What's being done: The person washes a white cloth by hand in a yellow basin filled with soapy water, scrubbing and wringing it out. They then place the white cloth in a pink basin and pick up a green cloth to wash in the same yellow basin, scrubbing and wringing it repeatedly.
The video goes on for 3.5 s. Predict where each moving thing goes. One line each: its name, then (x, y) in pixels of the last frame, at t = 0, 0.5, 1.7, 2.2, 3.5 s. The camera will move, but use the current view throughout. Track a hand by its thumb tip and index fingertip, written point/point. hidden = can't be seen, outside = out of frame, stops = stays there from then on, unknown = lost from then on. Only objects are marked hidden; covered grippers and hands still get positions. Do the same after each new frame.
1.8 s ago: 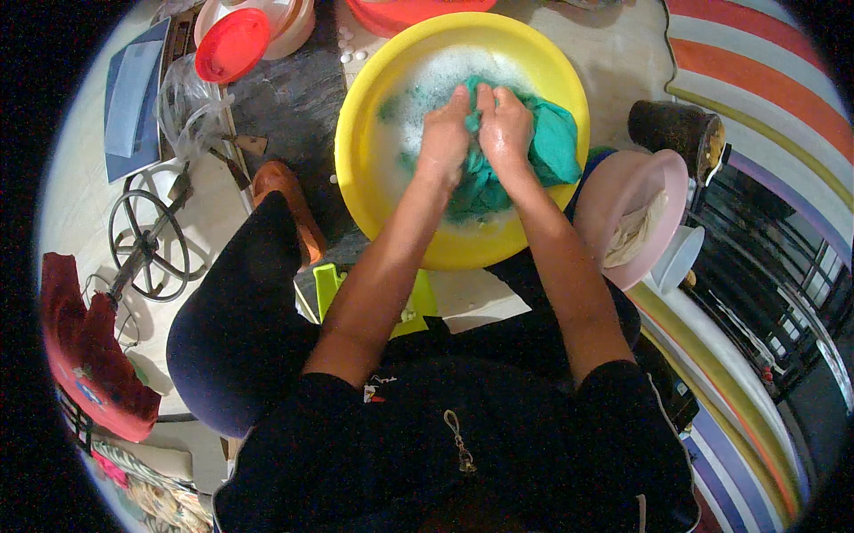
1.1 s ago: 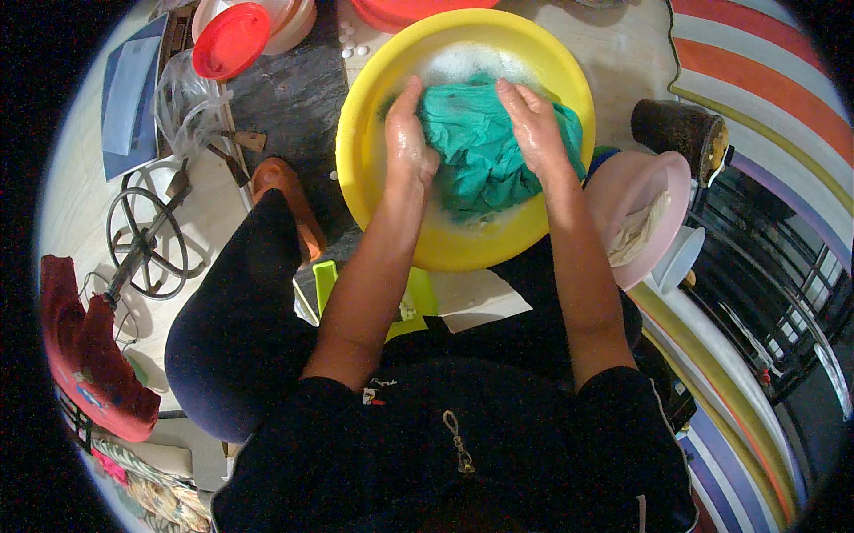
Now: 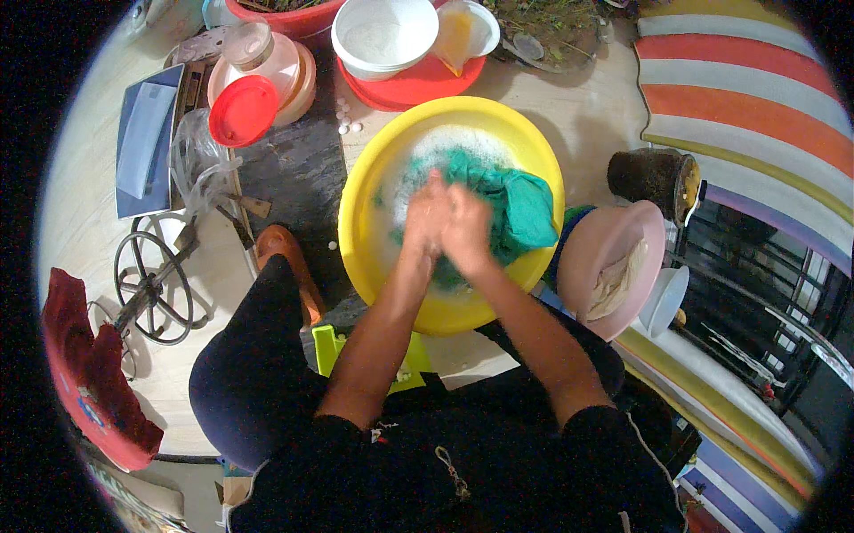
green cloth: (504, 211) (475, 216) (484, 211) (479, 211) (477, 212)
left hand: (436, 175)/(452, 193) (412, 157)/(434, 168) (448, 197)/(457, 169) (446, 197)/(450, 168) (441, 194)/(449, 160)
right hand: (442, 183)/(452, 200) (475, 149)/(473, 172) (391, 72)/(389, 45) (381, 87)/(387, 67) (398, 32)/(401, 34)

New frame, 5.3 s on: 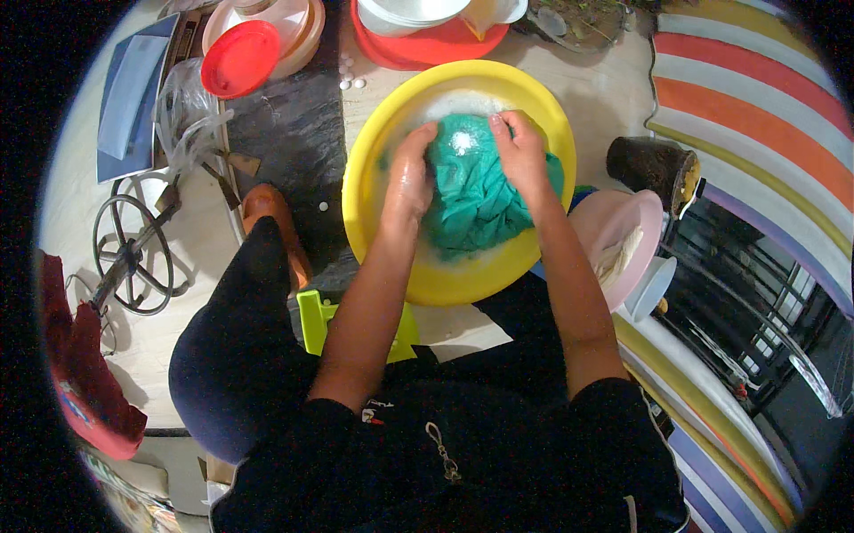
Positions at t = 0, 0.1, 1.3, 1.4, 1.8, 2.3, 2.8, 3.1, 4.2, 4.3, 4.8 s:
green cloth: (480, 184) (479, 184) (470, 188) (468, 190) (471, 193) (498, 182) (503, 197) (506, 185) stops
left hand: (433, 133)/(447, 123) (429, 127)/(442, 126) (394, 131)/(414, 126) (386, 138)/(402, 130) (396, 133)/(413, 125) (412, 128)/(433, 132) (456, 142)/(464, 145) (442, 128)/(458, 138) (452, 131)/(458, 149) (440, 128)/(446, 141) (442, 129)/(456, 153)
right hand: (489, 120)/(492, 116) (493, 119)/(496, 119) (458, 98)/(446, 109) (459, 100)/(447, 105) (479, 127)/(455, 127) (458, 165)/(458, 158) (467, 120)/(461, 139) (445, 149)/(446, 165) (455, 136)/(454, 153) (439, 158)/(441, 170) (451, 149)/(451, 161)

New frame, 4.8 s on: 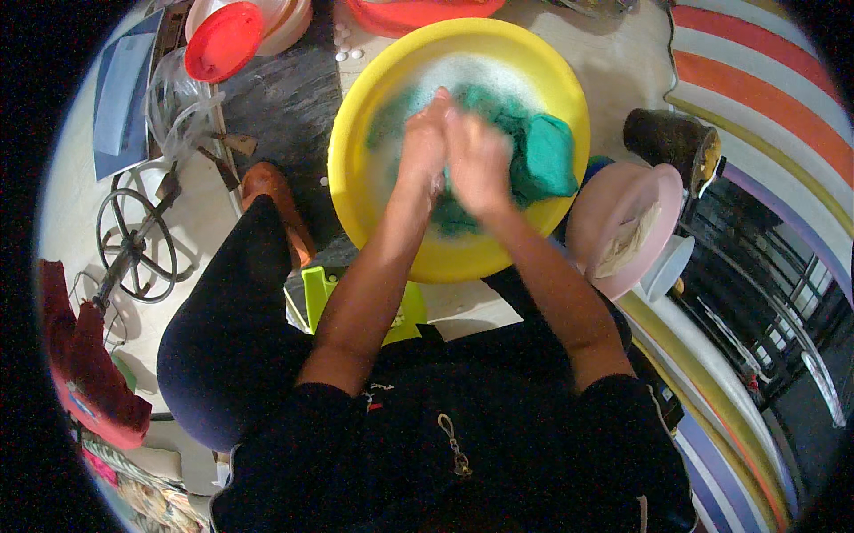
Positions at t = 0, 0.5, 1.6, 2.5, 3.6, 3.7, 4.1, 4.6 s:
green cloth: (515, 156) (509, 168) (509, 148) (479, 149) (512, 152) (510, 149) (506, 165) (477, 151)
left hand: (443, 94)/(459, 120) (449, 97)/(464, 122) (432, 90)/(454, 107) (402, 81)/(414, 81) (440, 94)/(462, 109) (436, 93)/(455, 111) (449, 96)/(468, 112) (403, 78)/(421, 77)
right hand: (452, 114)/(454, 128) (464, 93)/(466, 119) (454, 135)/(458, 144) (479, 82)/(477, 84) (444, 118)/(456, 135) (432, 128)/(449, 144) (464, 92)/(466, 113) (500, 83)/(490, 81)

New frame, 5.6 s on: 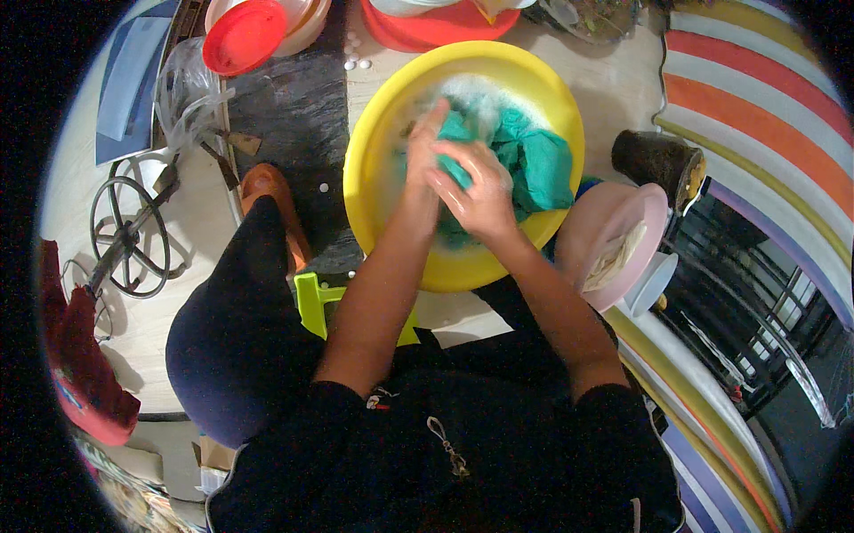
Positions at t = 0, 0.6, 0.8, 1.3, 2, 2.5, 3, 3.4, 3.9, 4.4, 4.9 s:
green cloth: (514, 164) (519, 168) (503, 178) (482, 167) (482, 173) (512, 162) (505, 173) (495, 170) (508, 173) (482, 167) (486, 173)
left hand: (433, 108)/(452, 111) (467, 120)/(471, 132) (467, 112)/(485, 127) (427, 102)/(423, 95) (422, 112)/(436, 114) (450, 130)/(457, 127) (463, 114)/(477, 128) (480, 110)/(488, 129) (435, 116)/(412, 108) (451, 100)/(476, 105) (465, 101)/(478, 108)
right hand: (442, 160)/(449, 143) (457, 141)/(466, 155) (492, 108)/(487, 134) (491, 111)/(493, 104) (490, 126)/(487, 108) (440, 162)/(458, 164) (483, 114)/(486, 137) (507, 111)/(499, 126) (455, 121)/(463, 106) (519, 124)/(501, 114) (519, 159)/(516, 128)

